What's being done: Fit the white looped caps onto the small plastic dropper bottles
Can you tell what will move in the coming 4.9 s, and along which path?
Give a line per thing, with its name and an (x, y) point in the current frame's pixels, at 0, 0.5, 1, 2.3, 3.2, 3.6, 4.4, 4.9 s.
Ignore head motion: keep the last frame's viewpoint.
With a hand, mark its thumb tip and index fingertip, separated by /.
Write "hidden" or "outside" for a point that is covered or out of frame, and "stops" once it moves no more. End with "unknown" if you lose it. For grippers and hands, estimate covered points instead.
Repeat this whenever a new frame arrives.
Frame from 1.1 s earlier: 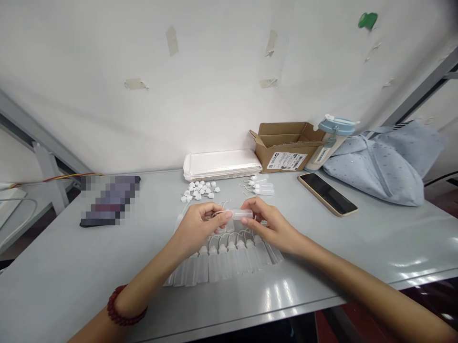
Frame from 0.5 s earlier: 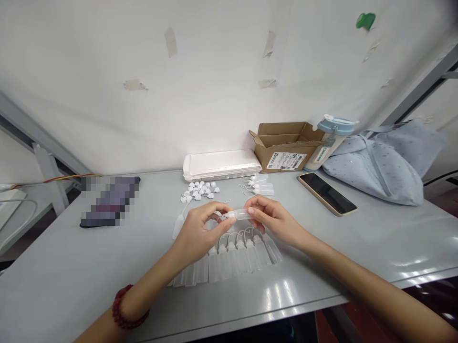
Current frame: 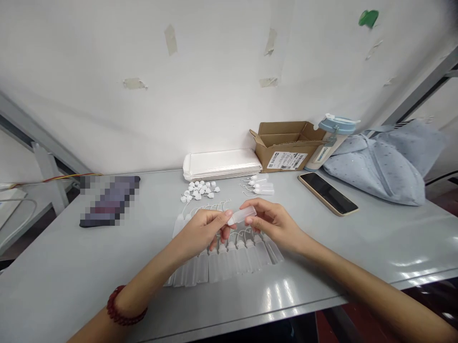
translucent dropper bottle: (243, 214) (243, 217) (244, 218) (269, 195) stops
translucent dropper bottle: (273, 250) (273, 250) (273, 250) (273, 250) (274, 243) (258, 215) (248, 225) (245, 225)
white looped cap: (230, 220) (233, 221) (235, 222) (261, 196) stops
white looped cap: hidden hidden hidden (187, 195) (202, 200) (232, 228) (236, 220) (236, 221)
left hand: (233, 211)/(231, 236) (238, 221)/(226, 241) (234, 227)/(241, 221) (187, 199)/(187, 198) (204, 201)/(205, 201) (233, 229)/(238, 227) (235, 219)/(234, 220) (235, 221)/(231, 220)
right hand: (246, 219)/(241, 212) (249, 212)/(249, 223) (248, 211)/(250, 222) (270, 198)/(268, 194) (270, 240)/(289, 243) (256, 216)/(266, 219) (243, 229)/(243, 222) (243, 228)/(239, 227)

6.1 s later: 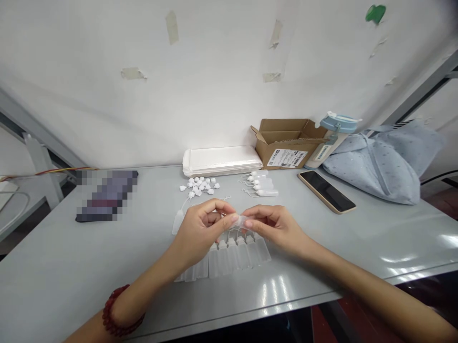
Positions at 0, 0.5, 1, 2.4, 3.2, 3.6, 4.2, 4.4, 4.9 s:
translucent dropper bottle: (245, 223) (245, 224) (246, 221) (247, 222) (250, 221) (251, 219) (252, 211) (247, 217) (248, 220)
white looped cap: (236, 219) (236, 219) (238, 216) (239, 221) (235, 219) (237, 219) (242, 211) (238, 217) (239, 222)
left hand: (239, 216)/(234, 219) (235, 213)/(233, 217) (241, 220)/(237, 211) (238, 214)/(230, 236) (237, 214)/(228, 237) (240, 219)/(239, 232) (240, 216)/(240, 232) (239, 213)/(238, 238) (241, 219)/(241, 243)
right hand: (243, 221)/(238, 224) (244, 230)/(241, 222) (246, 220)/(240, 219) (246, 221)/(240, 223) (243, 225)/(244, 218) (250, 220)/(245, 220) (255, 202)/(260, 221) (251, 211)/(247, 218) (252, 214)/(245, 221)

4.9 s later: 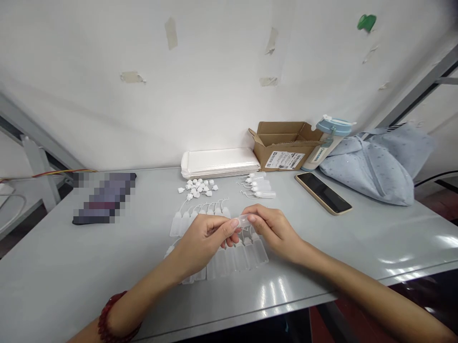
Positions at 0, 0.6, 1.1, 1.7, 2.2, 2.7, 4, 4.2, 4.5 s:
translucent dropper bottle: (245, 221) (247, 209) (267, 200) stops
translucent dropper bottle: (260, 250) (260, 250) (260, 250) (260, 250) (261, 251) (267, 251) (238, 221) (239, 223) (239, 229)
white looped cap: (236, 223) (239, 213) (258, 201) stops
white looped cap: hidden hidden hidden hidden hidden (206, 197) (230, 214) (231, 217) (232, 226)
left hand: (238, 220)/(239, 245) (235, 220)/(236, 214) (211, 201)/(213, 197) (194, 194)/(200, 193) (203, 199)/(215, 199) (206, 197)/(212, 197) (234, 216)/(235, 209) (235, 218)/(234, 213) (236, 224)/(232, 220)
right hand: (249, 215)/(242, 223) (250, 206)/(244, 210) (267, 199)/(267, 200) (272, 197)/(271, 197) (264, 243)/(259, 248) (266, 248)/(261, 257) (253, 230)/(241, 244) (254, 228)/(242, 244) (249, 228)/(245, 247)

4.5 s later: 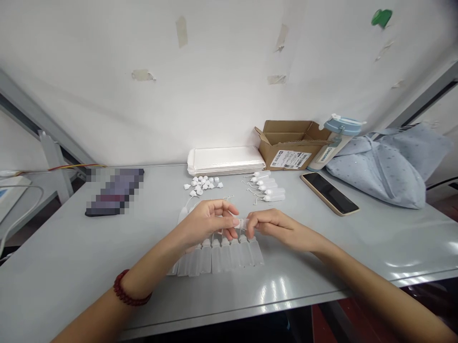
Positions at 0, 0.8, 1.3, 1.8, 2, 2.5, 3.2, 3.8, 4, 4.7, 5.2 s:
translucent dropper bottle: (245, 225) (251, 222) (254, 223) (251, 217) (248, 210) (248, 214) (249, 210) (249, 212) (249, 211) (249, 215) (248, 215)
white looped cap: (238, 222) (240, 217) (243, 219) (240, 216) (234, 211) (236, 218) stops
left hand: (242, 220)/(238, 216) (242, 213)/(240, 223) (244, 217)/(246, 222) (245, 217)/(243, 222) (240, 208)/(237, 220) (240, 210)/(237, 231) (242, 208)/(243, 228) (242, 220)/(224, 234) (243, 212)/(236, 231) (242, 220)/(232, 241) (243, 219)/(232, 235)
right hand: (255, 225)/(251, 242) (253, 218)/(256, 228) (255, 217)/(258, 227) (253, 212)/(250, 214) (251, 215)/(250, 207) (254, 215)/(248, 212) (256, 212)/(251, 206) (256, 207)/(250, 213) (253, 214)/(249, 207) (253, 214)/(247, 219) (253, 210)/(250, 219)

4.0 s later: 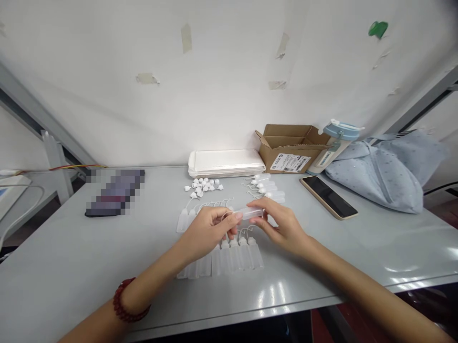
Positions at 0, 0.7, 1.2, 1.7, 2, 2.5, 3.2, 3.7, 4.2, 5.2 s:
translucent dropper bottle: (250, 213) (250, 218) (249, 217) (270, 178) stops
translucent dropper bottle: (255, 253) (255, 253) (255, 253) (255, 253) (255, 253) (255, 253) (255, 253) (255, 253) (258, 253) (252, 230)
white looped cap: (238, 216) (239, 220) (239, 219) (261, 178) stops
white looped cap: hidden hidden hidden hidden (194, 194) (196, 196) (195, 196) (193, 194) (203, 194) (237, 212)
left hand: (243, 215)/(236, 233) (242, 222)/(233, 243) (243, 221)/(232, 237) (192, 193)/(194, 197) (187, 192)/(197, 191) (190, 196)/(198, 193) (196, 197)/(199, 195) (195, 197)/(196, 194) (206, 192)/(204, 192) (238, 209)/(238, 211)
right hand: (253, 217)/(249, 209) (253, 217)/(248, 222) (253, 213)/(250, 221) (279, 178)/(273, 175) (273, 180)/(274, 178) (275, 183)/(272, 183) (278, 181)/(270, 175) (269, 253)/(258, 257) (263, 262)/(257, 267) (258, 246)/(255, 251)

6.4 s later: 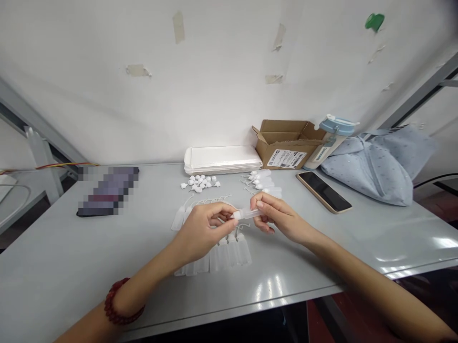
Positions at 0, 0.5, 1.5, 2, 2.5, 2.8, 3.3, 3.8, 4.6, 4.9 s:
translucent dropper bottle: (248, 214) (249, 216) (249, 213) (247, 213) (248, 213) (248, 211) (243, 203) (269, 163) (264, 172) (259, 175)
white looped cap: (236, 215) (238, 218) (238, 217) (236, 216) (237, 215) (236, 214) (235, 206) (260, 163) (255, 173) (252, 175)
left hand: (240, 222)/(244, 217) (242, 217)/(241, 237) (241, 222)/(234, 240) (238, 208)/(240, 233) (235, 220)/(234, 238) (240, 216)/(236, 234) (230, 206)/(224, 225) (193, 192)/(197, 185) (198, 194)/(200, 190) (195, 194)/(198, 191)
right hand: (258, 202)/(255, 212) (260, 202)/(255, 213) (258, 202)/(255, 211) (251, 214)/(246, 208) (252, 210)/(249, 218) (251, 210)/(246, 216) (251, 198)/(244, 201) (271, 161)/(267, 161) (268, 170)/(263, 171) (247, 227)/(241, 235)

